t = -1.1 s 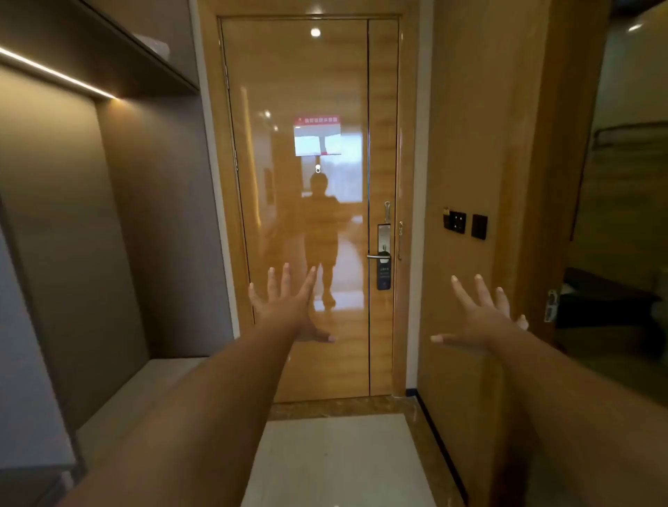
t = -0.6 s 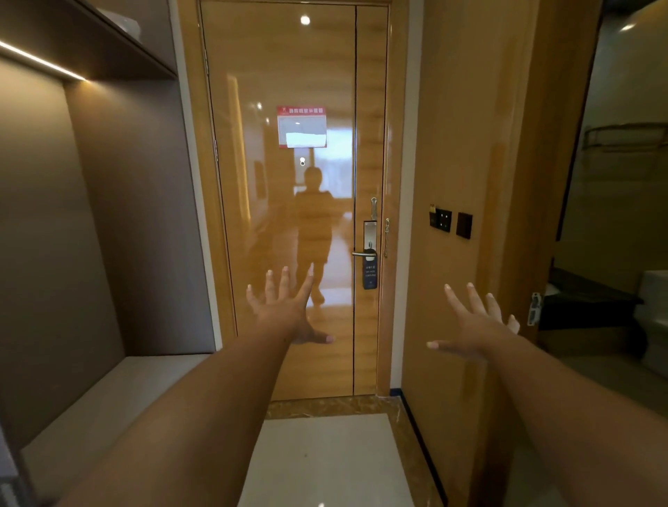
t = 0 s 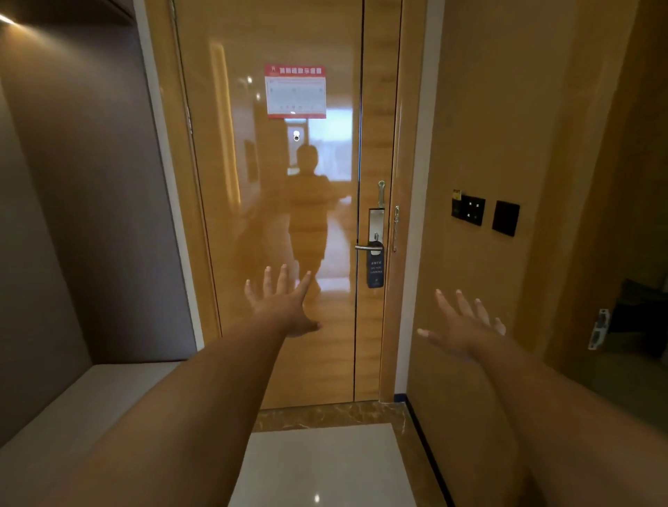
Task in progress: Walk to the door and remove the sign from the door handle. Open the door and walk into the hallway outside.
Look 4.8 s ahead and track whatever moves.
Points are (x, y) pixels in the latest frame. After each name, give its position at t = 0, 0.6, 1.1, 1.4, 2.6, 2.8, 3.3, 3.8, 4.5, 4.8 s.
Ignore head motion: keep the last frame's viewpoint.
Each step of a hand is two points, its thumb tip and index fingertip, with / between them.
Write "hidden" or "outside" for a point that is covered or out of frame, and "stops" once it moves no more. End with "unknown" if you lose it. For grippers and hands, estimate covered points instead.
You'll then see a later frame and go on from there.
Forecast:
dark do-not-disturb sign: (375, 266) (375, 266) (375, 266) (375, 266) (371, 273) (381, 271) (368, 284) (401, 306) (429, 315) (381, 311)
glossy wooden door: (292, 209) (292, 209) (292, 209) (292, 209) (292, 209) (292, 209) (292, 209) (330, 225) (319, 237) (279, 259)
left hand: (324, 323)/(308, 269) (336, 292)/(338, 258) (364, 265)/(357, 240) (362, 258)/(355, 236) (370, 255)/(369, 255) (365, 235)/(365, 246) (377, 253)/(368, 258) (374, 261)/(373, 263) (355, 296)/(354, 296) (303, 312)/(302, 312)
right hand: (418, 328)/(439, 287) (408, 301)/(426, 277) (406, 271)/(417, 255) (391, 260)/(398, 244) (377, 260)/(378, 260) (382, 256)/(383, 259) (367, 271)/(368, 273) (400, 290)/(403, 292) (423, 302)/(418, 307) (371, 293)/(371, 297)

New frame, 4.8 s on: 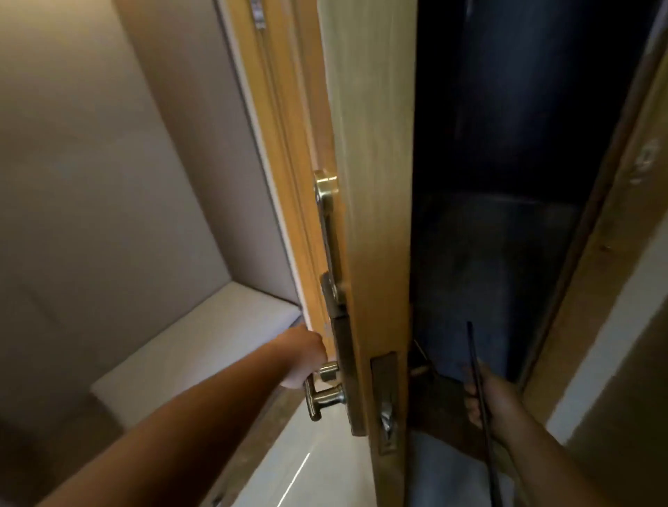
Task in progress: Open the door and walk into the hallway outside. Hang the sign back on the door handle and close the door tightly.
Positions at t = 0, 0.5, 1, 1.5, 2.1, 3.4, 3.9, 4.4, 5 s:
dark do-not-disturb sign: (483, 413) (278, 410) (155, 403) (92, 400) (76, 416) (382, 439) hidden hidden hidden
glossy wooden door: (334, 240) (187, 254) (140, 230) (125, 268) (102, 283) (305, 261) (431, 198) (482, 140) (491, 125)
left hand: (304, 371)/(311, 363) (61, 346)/(92, 351) outside outside outside (318, 397)/(314, 390) (505, 329)/(467, 345) (554, 260)/(543, 282) (559, 232)/(551, 256)
right hand: (475, 362)/(466, 377) (255, 364)/(256, 378) (152, 348)/(151, 367) (95, 360)/(82, 371) (85, 395)/(84, 399) (407, 333)/(394, 339) (591, 292)/(610, 275) (636, 271)/(643, 266) (606, 235)/(601, 239)

